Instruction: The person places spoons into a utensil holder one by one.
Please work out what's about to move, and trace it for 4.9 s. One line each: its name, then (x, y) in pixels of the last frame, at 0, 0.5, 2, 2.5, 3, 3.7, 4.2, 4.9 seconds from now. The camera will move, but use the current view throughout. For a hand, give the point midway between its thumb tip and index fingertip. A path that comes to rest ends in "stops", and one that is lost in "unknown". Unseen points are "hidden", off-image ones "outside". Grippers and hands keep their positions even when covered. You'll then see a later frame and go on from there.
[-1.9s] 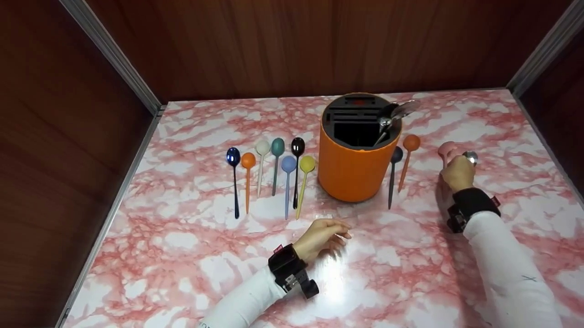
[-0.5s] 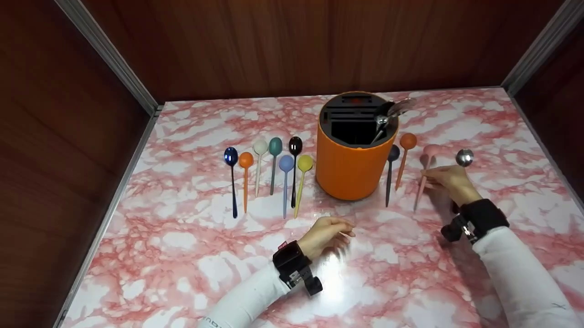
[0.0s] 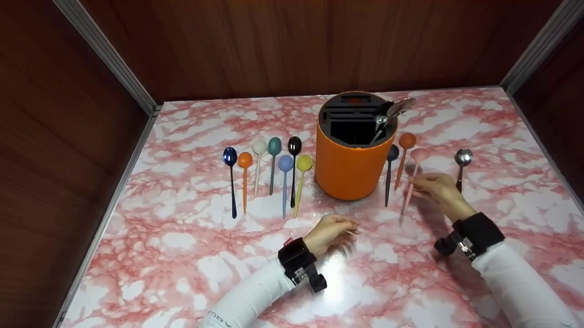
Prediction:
pink plastic spoon: (412, 182) (403, 190) (391, 199) (394, 195) (396, 186) (399, 174) (403, 165) (407, 150)
left hand: (363, 224) (372, 221) (385, 225) (387, 222) (389, 213) (389, 204) (389, 196) (386, 188)
right hand: (414, 176) (404, 186) (394, 196) (396, 191) (399, 180) (405, 164) (409, 155) (415, 138)

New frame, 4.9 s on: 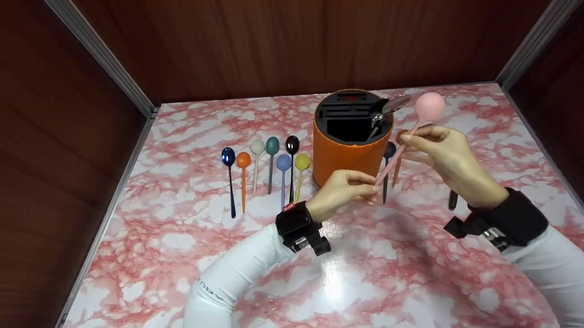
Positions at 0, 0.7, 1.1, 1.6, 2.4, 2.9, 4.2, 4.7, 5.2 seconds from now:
pink plastic spoon: (402, 146) (415, 112) (425, 99) (416, 100) (392, 119) (387, 124) (379, 132) stops
left hand: (383, 184) (373, 195) (368, 198) (362, 202) (351, 208) (347, 208) (334, 202) (324, 195) (313, 178)
right hand: (410, 134) (423, 104) (431, 93) (422, 96) (400, 110) (393, 115) (401, 145) (393, 164) (386, 185)

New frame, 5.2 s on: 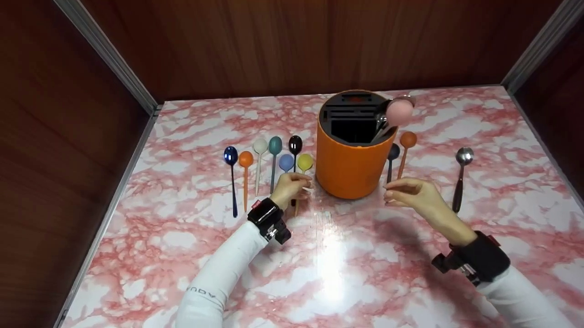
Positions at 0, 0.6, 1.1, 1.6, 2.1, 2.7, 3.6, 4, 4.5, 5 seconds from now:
yellow plastic spoon: (301, 184) (301, 184) (301, 184) (301, 184) (302, 184) (304, 184) (310, 190) (313, 193) (322, 198) (331, 205)
left hand: (315, 178) (307, 168) (306, 169) (304, 169) (304, 167) (308, 166) (314, 174) (316, 177) (323, 182) (330, 189)
right hand: (390, 187) (390, 200) (394, 202) (395, 203) (393, 203) (393, 204) (382, 206) (374, 207) (366, 210) (355, 217)

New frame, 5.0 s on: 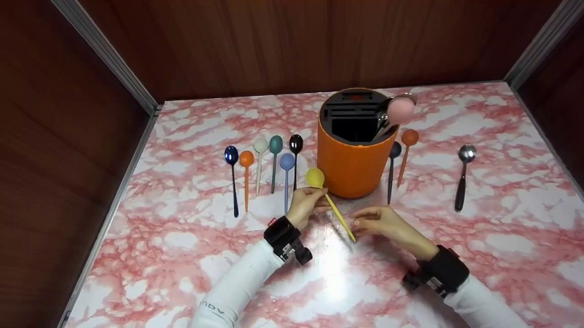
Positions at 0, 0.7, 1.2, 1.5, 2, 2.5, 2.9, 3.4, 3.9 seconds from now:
yellow plastic spoon: (332, 205) (336, 207) (337, 207) (337, 204) (339, 196) (340, 187) (339, 178) (328, 152) (320, 112)
left hand: (331, 188) (335, 192) (337, 192) (335, 188) (336, 180) (336, 170) (335, 161) (322, 131) (313, 93)
right hand: (357, 217) (354, 226) (357, 225) (357, 222) (360, 216) (362, 208) (365, 204) (370, 202) (372, 205)

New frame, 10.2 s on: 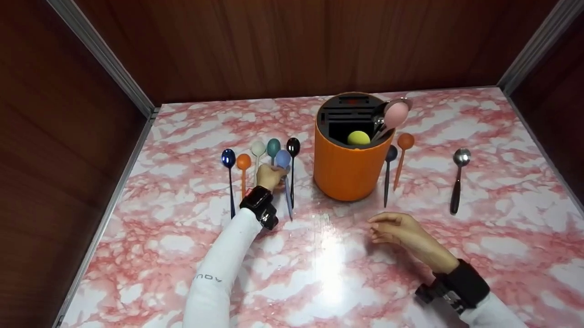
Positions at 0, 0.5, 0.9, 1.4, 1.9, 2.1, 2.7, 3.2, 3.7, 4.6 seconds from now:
light blue plastic spoon: (287, 184) (297, 188) (309, 195) (323, 204) (324, 207) (325, 208) (326, 206) (328, 202) (333, 196) (336, 171)
left hand: (293, 169) (300, 172) (312, 180) (324, 189) (326, 192) (327, 193) (328, 192) (329, 187) (332, 180) (334, 154)
right hand: (375, 221) (366, 220) (355, 217) (345, 220) (341, 226) (342, 228) (345, 227) (347, 224) (350, 221) (357, 207)

